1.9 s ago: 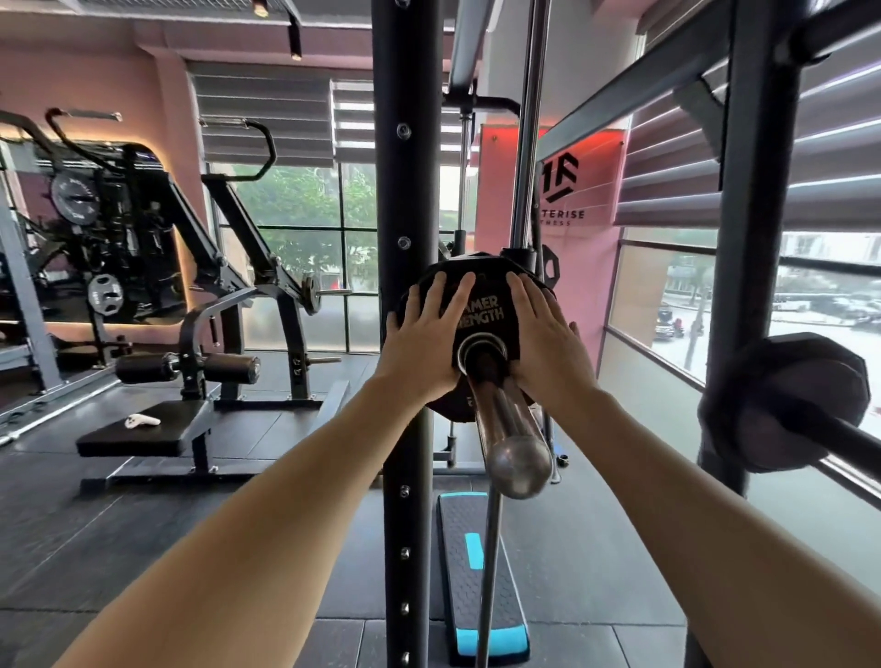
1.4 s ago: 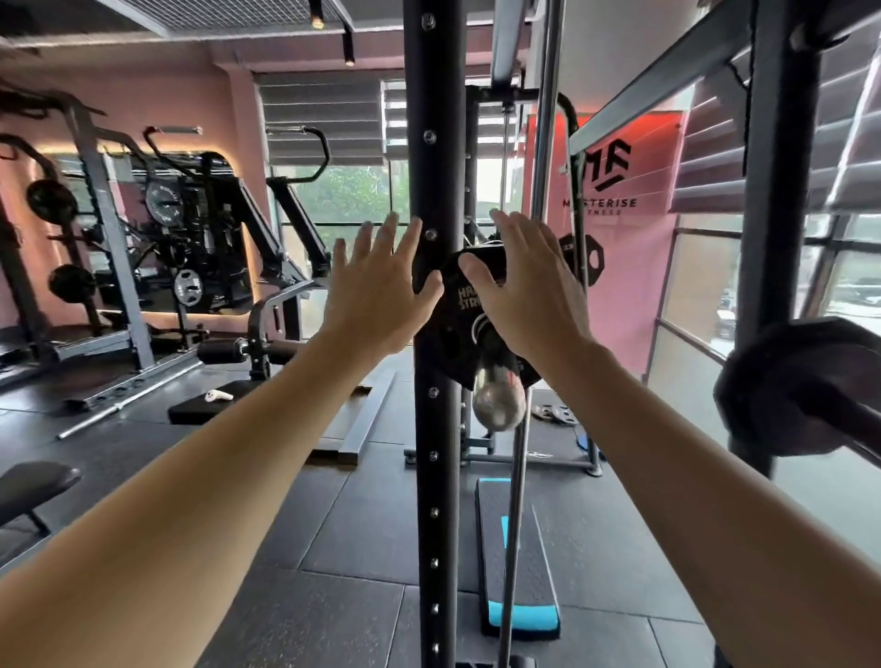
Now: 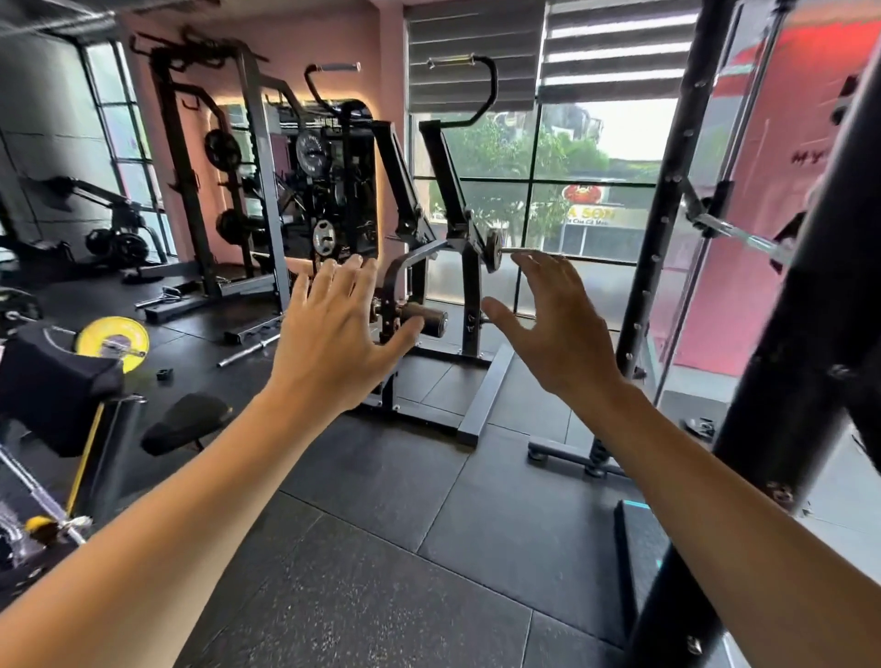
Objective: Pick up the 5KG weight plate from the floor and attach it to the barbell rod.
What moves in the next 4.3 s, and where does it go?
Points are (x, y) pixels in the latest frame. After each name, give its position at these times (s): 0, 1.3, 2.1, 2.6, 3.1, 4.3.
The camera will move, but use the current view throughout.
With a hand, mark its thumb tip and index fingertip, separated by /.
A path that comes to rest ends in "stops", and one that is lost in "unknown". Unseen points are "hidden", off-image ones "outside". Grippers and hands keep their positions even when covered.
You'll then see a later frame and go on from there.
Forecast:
left hand: (421, 319)/(370, 257) (437, 227)/(423, 203) (519, 228)/(514, 215) (539, 224)/(535, 214) (545, 211)/(543, 202) (630, 221)/(635, 216)
right hand: (489, 296)/(515, 254) (474, 230)/(494, 214) (535, 227)/(553, 217) (553, 225)/(567, 218) (556, 213)/(569, 207) (638, 224)/(654, 223)

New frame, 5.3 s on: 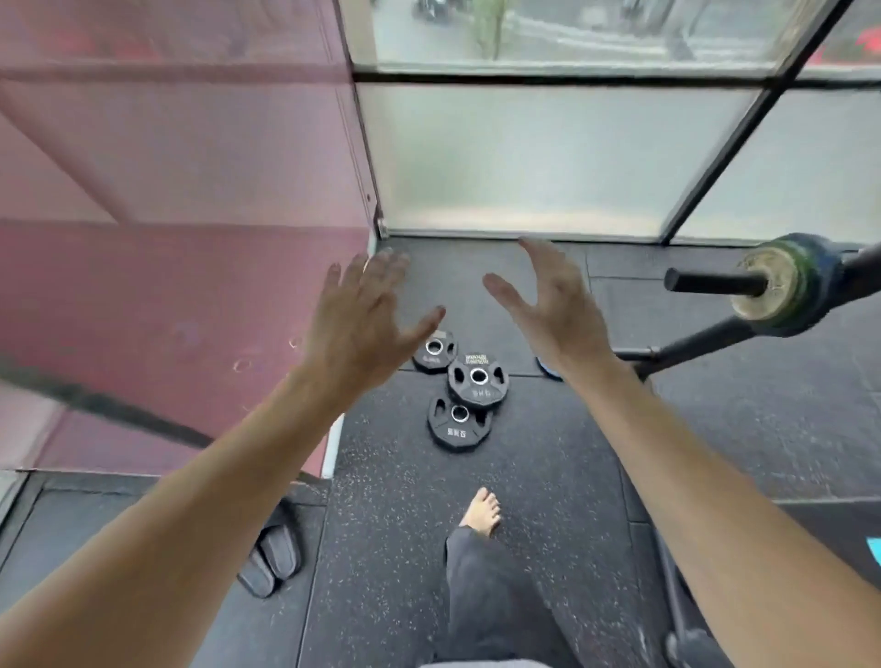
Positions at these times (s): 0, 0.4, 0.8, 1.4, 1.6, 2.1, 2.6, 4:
black 5KG weight plate: (478, 379) (478, 379) (478, 379) (478, 379) (478, 376) (479, 372) (485, 238) hidden
left hand: (445, 298)/(403, 248) (471, 286)/(448, 271) (463, 312)/(448, 307) (473, 369)/(450, 360) (476, 374)/(448, 364) (475, 369)/(451, 353) (483, 232)/(452, 209) unknown
right hand: (490, 269)/(524, 231) (509, 267)/(532, 259) (504, 297)/(526, 289) (484, 370)/(507, 356) (481, 374)/(506, 362) (484, 369)/(508, 361) (493, 231)/(532, 218) unknown

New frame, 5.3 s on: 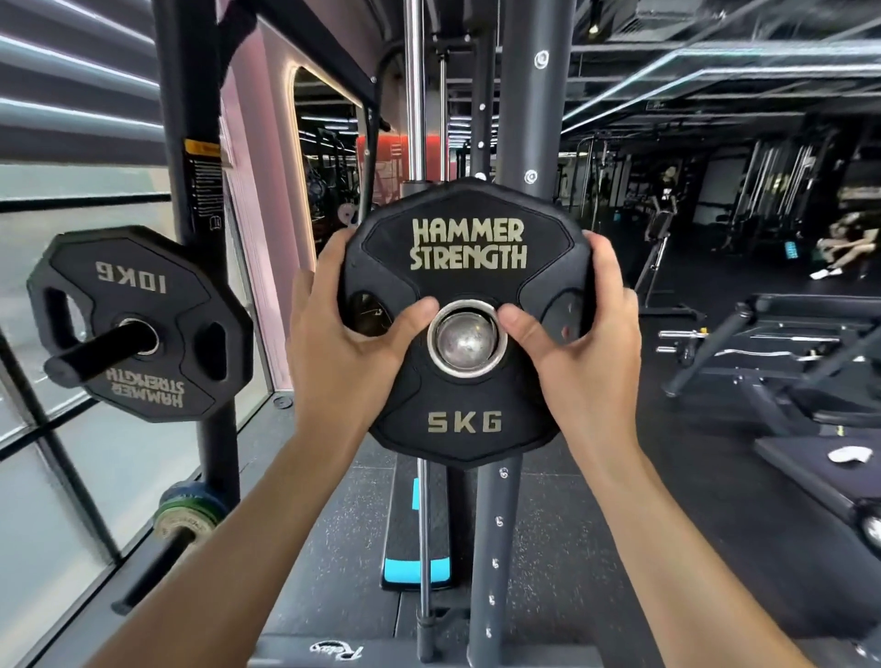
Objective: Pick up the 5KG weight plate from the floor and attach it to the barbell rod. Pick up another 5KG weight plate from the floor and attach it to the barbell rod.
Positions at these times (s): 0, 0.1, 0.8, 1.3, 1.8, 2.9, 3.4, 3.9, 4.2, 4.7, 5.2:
black 5KG weight plate: (467, 325) (468, 319) (461, 273) (461, 267) (452, 270) (452, 270) hidden hidden hidden hidden hidden
left hand: (427, 301)/(354, 230) (429, 299)/(364, 225) (445, 303)/(415, 204) (444, 287)/(413, 206) (423, 267)/(402, 219) outside outside outside outside outside outside
right hand: (506, 309)/(595, 230) (507, 307)/(588, 230) (474, 313)/(494, 196) (474, 292)/(487, 192) (494, 243)/(486, 198) outside outside outside outside outside outside

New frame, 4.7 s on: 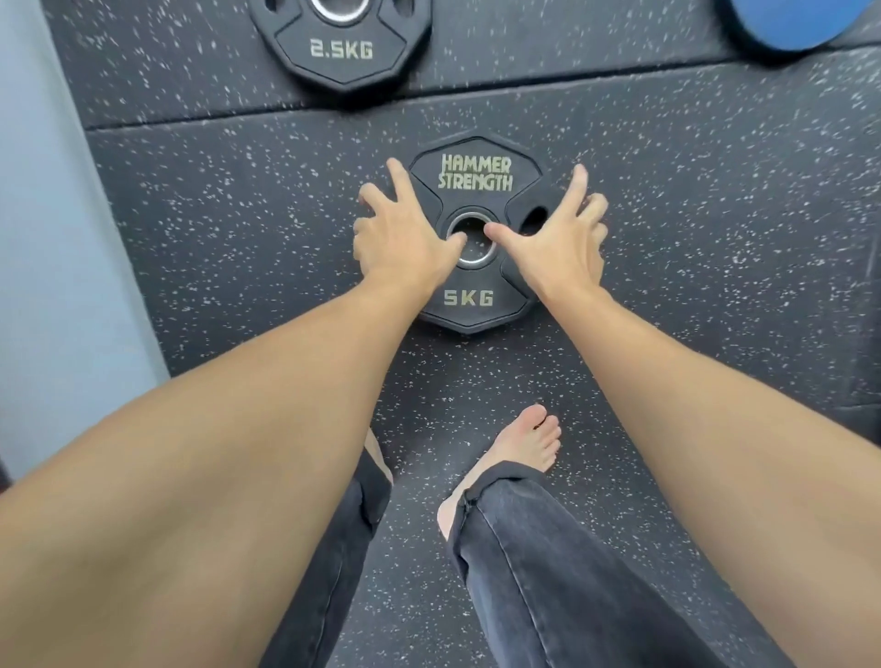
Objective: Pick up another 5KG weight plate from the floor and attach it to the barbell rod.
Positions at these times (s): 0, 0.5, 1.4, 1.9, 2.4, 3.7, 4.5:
right hand: (487, 226)/(580, 170) (485, 243)/(555, 188) unknown

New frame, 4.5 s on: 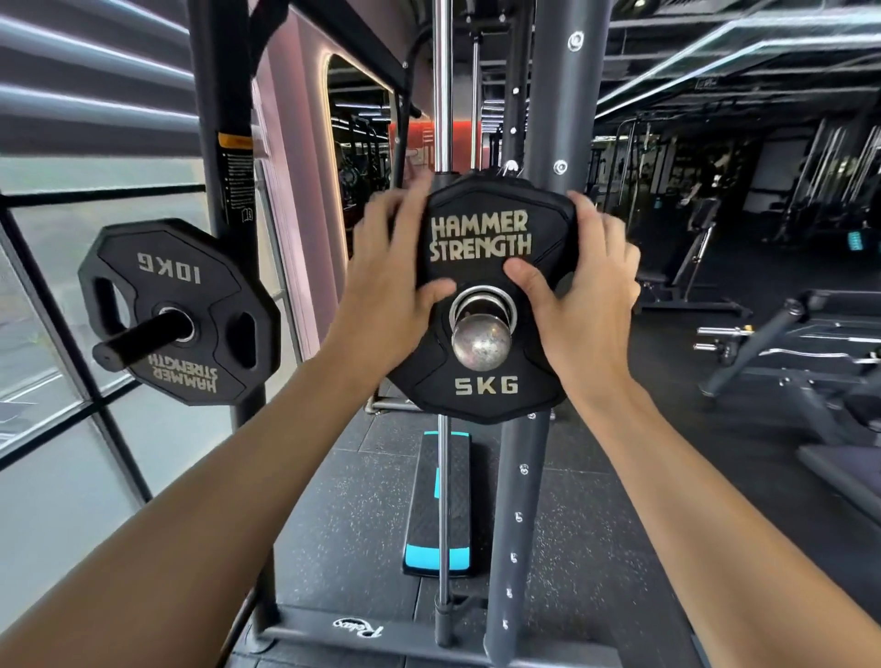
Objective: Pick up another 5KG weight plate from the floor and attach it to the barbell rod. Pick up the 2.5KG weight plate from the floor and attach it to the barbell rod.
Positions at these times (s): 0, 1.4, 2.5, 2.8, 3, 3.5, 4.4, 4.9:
black 5KG weight plate: (482, 303) (473, 273) hidden hidden hidden hidden hidden hidden
left hand: (456, 296)/(425, 187) (388, 272)/(371, 203) outside outside outside outside outside outside
right hand: (511, 257)/(569, 198) (470, 192)/(470, 174) outside outside outside outside outside outside

